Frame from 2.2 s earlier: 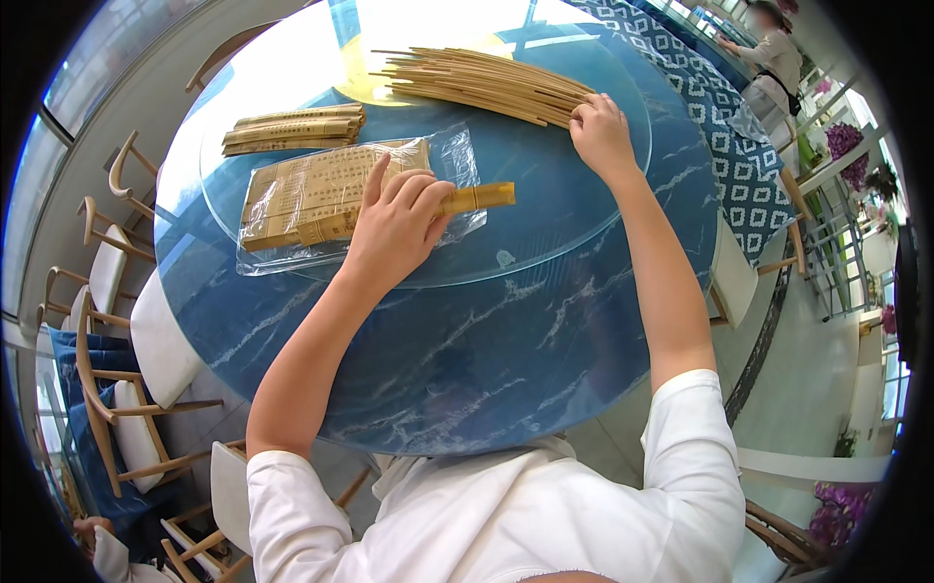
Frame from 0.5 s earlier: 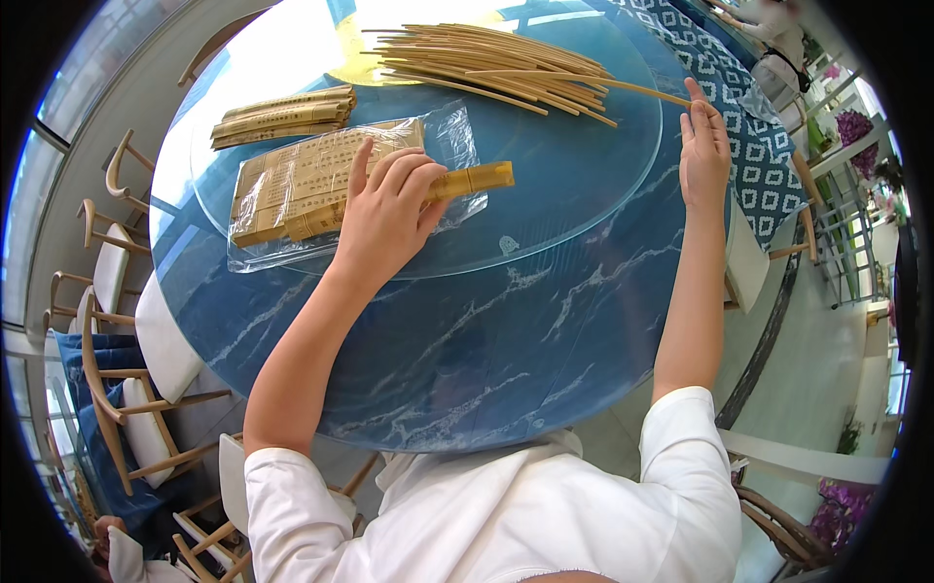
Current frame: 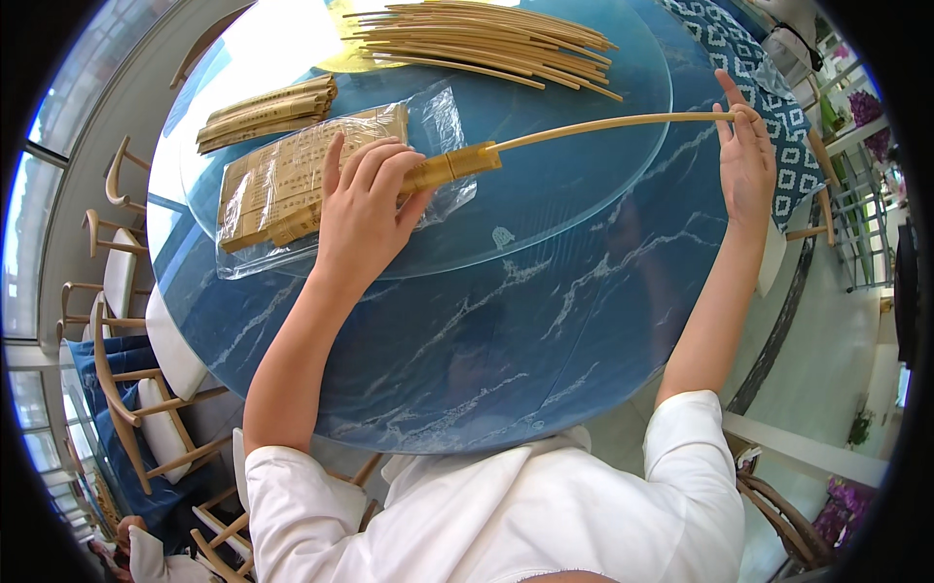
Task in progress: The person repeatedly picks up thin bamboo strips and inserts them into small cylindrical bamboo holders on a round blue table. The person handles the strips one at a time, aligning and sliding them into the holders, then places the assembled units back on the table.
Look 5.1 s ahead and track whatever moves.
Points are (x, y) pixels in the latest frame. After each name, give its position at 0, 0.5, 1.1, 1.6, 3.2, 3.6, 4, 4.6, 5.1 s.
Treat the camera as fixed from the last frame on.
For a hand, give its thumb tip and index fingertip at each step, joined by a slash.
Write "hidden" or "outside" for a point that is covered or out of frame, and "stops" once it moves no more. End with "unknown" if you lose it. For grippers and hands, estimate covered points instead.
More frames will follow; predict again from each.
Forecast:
printed brown paper sleeve: (371, 192) (370, 194) (372, 196) (365, 193) (331, 202) (327, 200) (321, 211) stops
thin bamboo stick: (619, 121) (622, 123) (612, 127) (581, 130) (479, 159) (475, 159) (471, 164) stops
left hand: (424, 185)/(418, 159) (425, 185)/(420, 159) (428, 184)/(421, 161) (428, 185)/(418, 163) (416, 170)/(410, 168) (414, 163)/(409, 160) (433, 173)/(411, 120) (427, 174)/(405, 128) (414, 169)/(407, 167)
right hand: (744, 114)/(728, 107) (738, 111)/(724, 107) (716, 102)/(699, 99) (683, 105)/(672, 116) (558, 166)/(583, 138) (532, 177)/(581, 134) (513, 194)/(572, 114) (499, 211)/(549, 121) (512, 197)/(568, 130)

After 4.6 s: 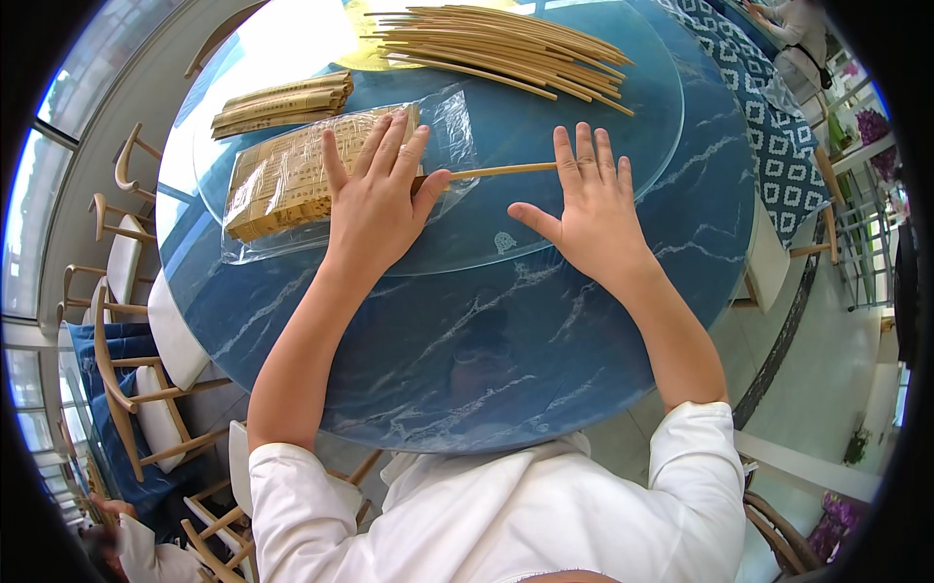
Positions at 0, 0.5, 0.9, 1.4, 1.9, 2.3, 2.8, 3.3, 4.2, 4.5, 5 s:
printed brown paper sleeve: (336, 201) (333, 205) (330, 210) (369, 189) (388, 186) (403, 178) (411, 178) (401, 171) (394, 178) (395, 175) (404, 176)
thin bamboo stick: (479, 172) (485, 171) (485, 169) (508, 152) (517, 159) (531, 172) hidden hidden hidden hidden hidden
left hand: (442, 174)/(422, 127) (429, 168)/(422, 166) (433, 163)/(424, 163) (490, 138)/(479, 141) (511, 142)/(498, 146) (526, 152)/(512, 159) (535, 157)/(518, 161) (520, 150)/(504, 160) (521, 149)/(502, 154) (523, 149)/(504, 154) (534, 156)/(519, 151)
right hand: (511, 215)/(564, 129) (524, 201)/(581, 139) (520, 202)/(582, 135) (542, 174)/(593, 124) (544, 187)/(572, 131) (535, 208)/(547, 147) (527, 216)/(539, 150) (541, 205)/(541, 163) (519, 223)/(518, 164) (521, 213)/(521, 162) (526, 172)/(519, 172)

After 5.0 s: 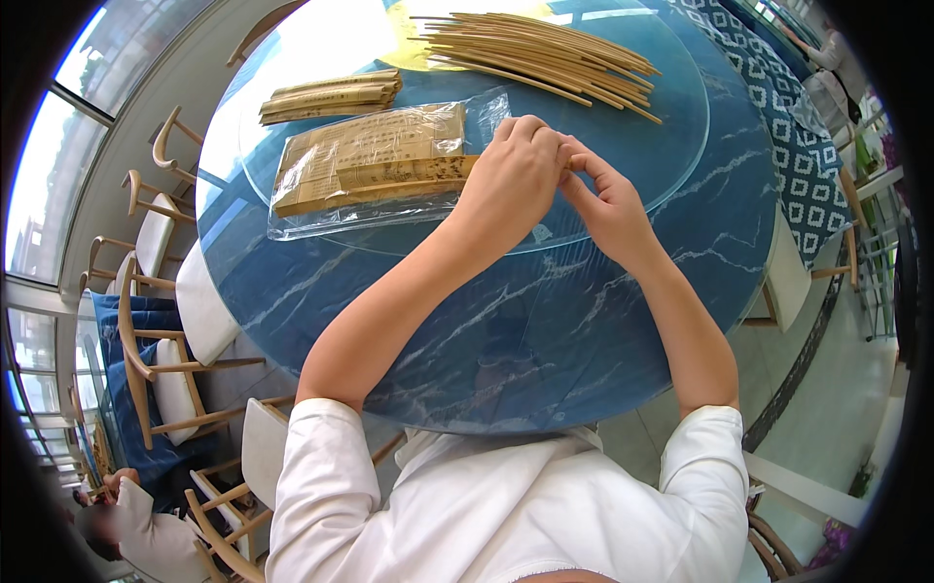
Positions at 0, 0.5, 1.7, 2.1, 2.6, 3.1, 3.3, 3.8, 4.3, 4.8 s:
printed brown paper sleeve: (445, 169) (462, 168) (354, 160) (329, 113) (348, 85) (346, 91) (351, 90) hidden hidden hidden
left hand: (564, 157)/(551, 153) (470, 185)/(456, 142) (351, 177)/(340, 159) (331, 130)/(326, 115) (341, 97)/(341, 83) (324, 85)/(327, 84) (322, 89)/(327, 88) (386, 92)/(385, 92) (422, 162)/(425, 138) (428, 203)/(435, 157)
right hand: (557, 172)/(551, 173) (583, 153)/(574, 164) (403, 159)/(398, 134) (368, 120)/(377, 102) (370, 90)/(386, 80) (359, 116)/(376, 77) (364, 119)/(376, 80) (529, 66)/(534, 67) (490, 142)/(490, 136) (477, 187)/(481, 171)

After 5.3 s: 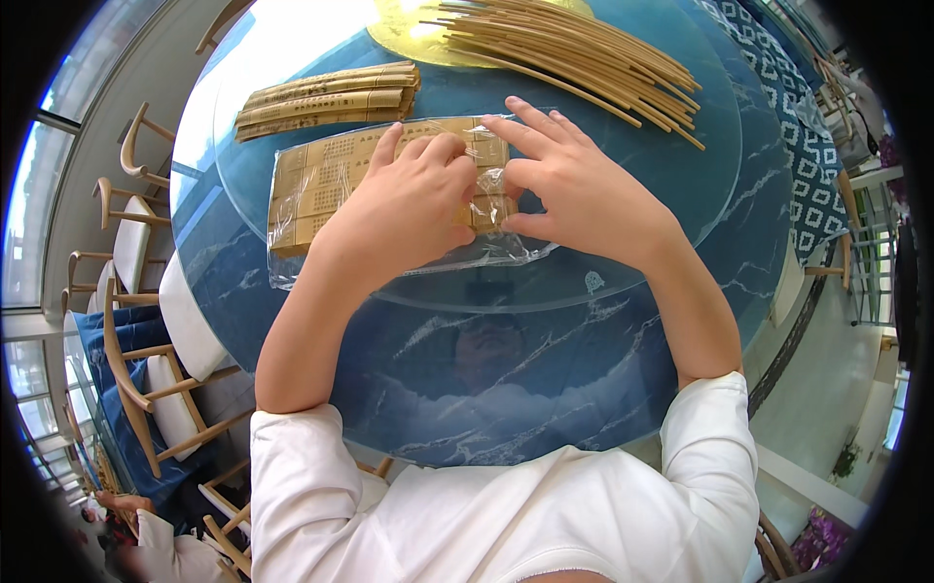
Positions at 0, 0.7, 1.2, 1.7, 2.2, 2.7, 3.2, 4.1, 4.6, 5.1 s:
left hand: (461, 231)/(458, 193) (462, 231)/(458, 196) (463, 227)/(463, 191) (462, 229)/(458, 197) (461, 223)/(460, 198) (461, 220)/(457, 196) (458, 230)/(450, 207) (451, 234)/(443, 204) (461, 233)/(448, 205) (573, 193)/(549, 77)
right hand: (510, 219)/(518, 195) (503, 218)/(507, 203) (504, 219)/(506, 208) (504, 218)/(508, 211) (511, 214)/(507, 204) (502, 186)/(504, 175) (502, 188)/(500, 175) (495, 197)/(503, 194) (500, 181)/(495, 174) (705, 68)/(705, 60)

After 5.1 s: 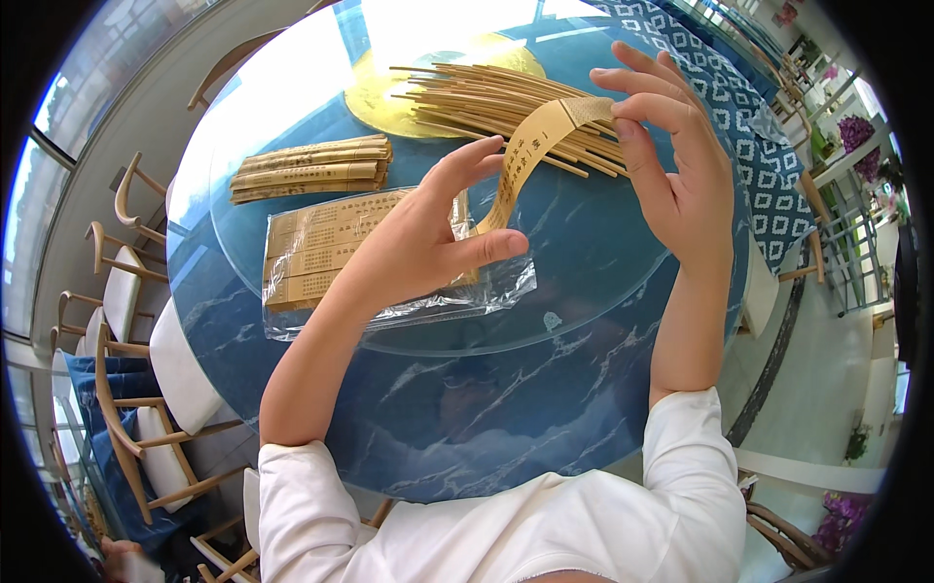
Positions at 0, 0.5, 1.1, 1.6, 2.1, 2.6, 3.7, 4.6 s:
printed brown paper sleeve: (512, 172) (440, 209) (415, 236) (426, 239) (429, 241) (427, 240) (434, 227) (431, 226)
left hand: (522, 243)/(498, 146) (423, 237)/(417, 180) (506, 234)/(492, 209) (501, 237)/(503, 219) (498, 242)/(507, 224) (492, 232)/(494, 220) (494, 240)/(483, 230) (488, 248)/(481, 215)
right hand: (619, 118)/(616, 113) (571, 171)/(572, 162) (534, 192)/(529, 177) (532, 213)/(518, 200) (529, 224)/(516, 217) (531, 223)/(525, 217) (520, 225)/(517, 226) (515, 234)/(523, 223)

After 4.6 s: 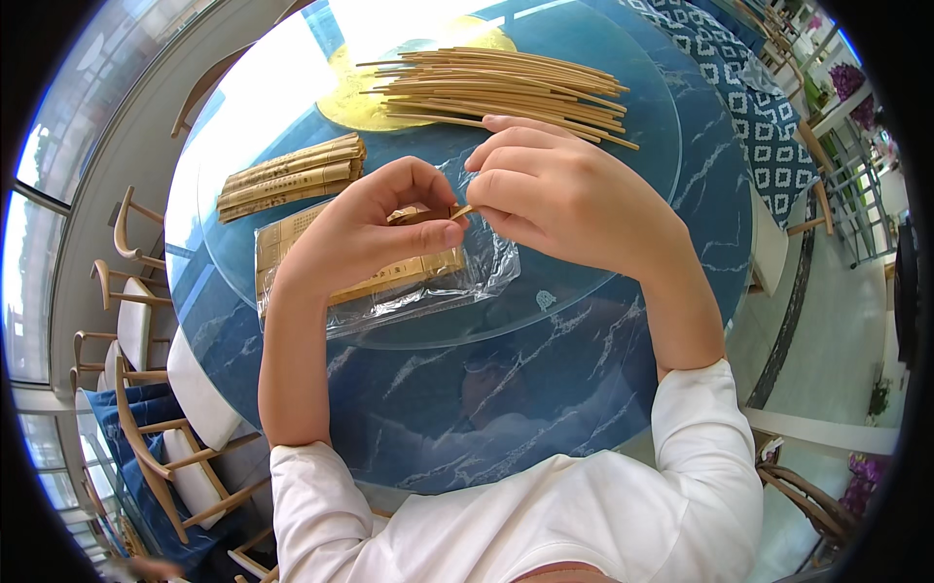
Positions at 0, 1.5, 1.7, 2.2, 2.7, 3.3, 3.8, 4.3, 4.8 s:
thin bamboo stick: hidden (546, 103) (629, 73) (627, 123) (622, 130) (626, 128) (624, 123) (623, 128) (610, 132)
left hand: (461, 234)/(453, 201) (437, 206)/(461, 194) (432, 200)/(454, 184) (432, 205)/(450, 184) (438, 219)/(451, 184) (442, 203)/(445, 175) (439, 189)/(440, 178) (451, 199)/(437, 181) (460, 195)/(449, 180)
right hand: (488, 215)/(492, 203) (633, 91)/(628, 88) (755, 98)/(736, 76) (787, 121)/(765, 102) (781, 125)/(759, 109) (768, 120)/(748, 108) (763, 113)/(743, 100) (763, 124)/(740, 104) (762, 115)/(738, 104)

